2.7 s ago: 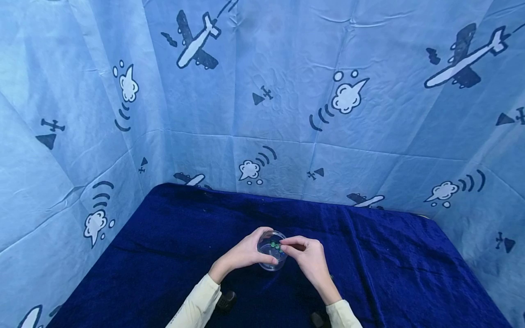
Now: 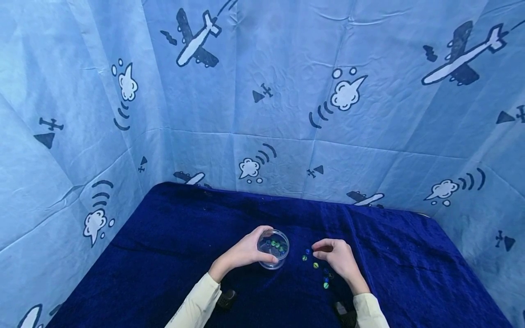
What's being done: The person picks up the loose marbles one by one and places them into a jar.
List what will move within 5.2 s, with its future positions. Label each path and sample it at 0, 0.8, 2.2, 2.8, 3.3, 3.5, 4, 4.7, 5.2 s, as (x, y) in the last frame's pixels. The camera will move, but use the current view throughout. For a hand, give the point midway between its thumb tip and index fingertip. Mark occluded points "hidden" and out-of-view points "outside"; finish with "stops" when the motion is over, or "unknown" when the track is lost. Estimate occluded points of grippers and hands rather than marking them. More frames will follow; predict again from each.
blue glass marble: (314, 251) (313, 247) (281, 245) (276, 248) stops
right hand: (323, 251) (323, 246) (292, 244) (287, 248) (287, 247) (287, 248) (289, 244) (313, 236) (319, 241)

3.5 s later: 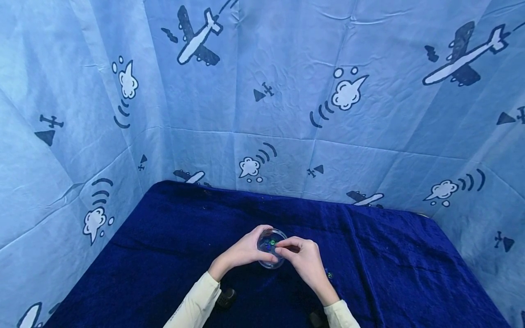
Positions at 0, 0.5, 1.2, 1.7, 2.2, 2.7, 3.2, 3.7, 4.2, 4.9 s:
blue glass marble: (308, 251) (308, 251) (308, 251) (308, 251) (308, 251) (308, 251) (308, 249) (303, 239) (287, 241) (274, 245)
right hand: (287, 247) (289, 243) (313, 236) (318, 241) (317, 248) (317, 252) (318, 248) (313, 238) (297, 240) (284, 244)

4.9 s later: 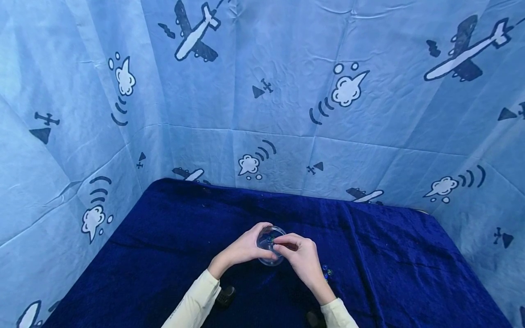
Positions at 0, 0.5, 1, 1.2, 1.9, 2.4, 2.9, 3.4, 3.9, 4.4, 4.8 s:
right hand: (284, 242) (282, 243) (282, 243) (282, 243) (287, 238) (309, 227) (319, 231) (314, 243) (312, 252) (312, 256) (313, 250)

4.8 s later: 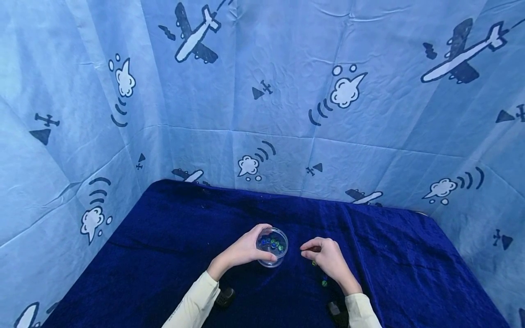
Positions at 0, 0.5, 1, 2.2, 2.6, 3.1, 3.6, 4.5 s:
yellow-green glass marble: (302, 251) (301, 245) (291, 241) (275, 244) (274, 244) (274, 245) (269, 244) (261, 243)
right hand: (312, 251) (311, 245) (300, 239) (284, 242) (285, 243) (284, 243) (286, 240) (317, 236)

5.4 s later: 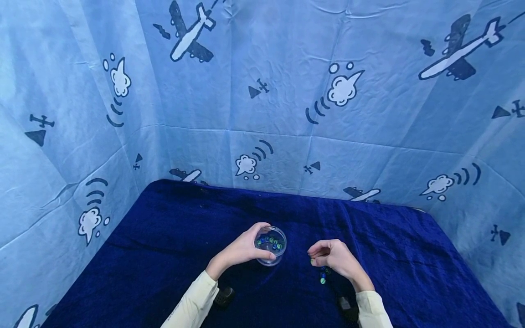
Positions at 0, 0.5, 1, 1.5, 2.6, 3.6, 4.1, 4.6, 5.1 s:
yellow swirl glass marble: (313, 260) (311, 257) (303, 239) (280, 238) (271, 244) (270, 244) (272, 242) (278, 249) (278, 249)
right hand: (320, 258) (319, 258) (313, 238) (290, 237) (282, 244) (281, 243) (283, 241) (298, 232) (321, 234)

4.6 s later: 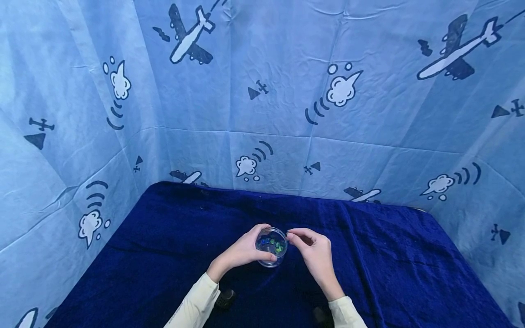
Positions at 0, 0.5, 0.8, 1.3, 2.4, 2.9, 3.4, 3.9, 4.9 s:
blue glass marble: (324, 267) (324, 267) (324, 267) (324, 267) (320, 252) (301, 238) (280, 242) stops
right hand: (298, 233) (322, 235) (331, 249) (333, 265) (330, 251) (311, 237) (290, 242) stops

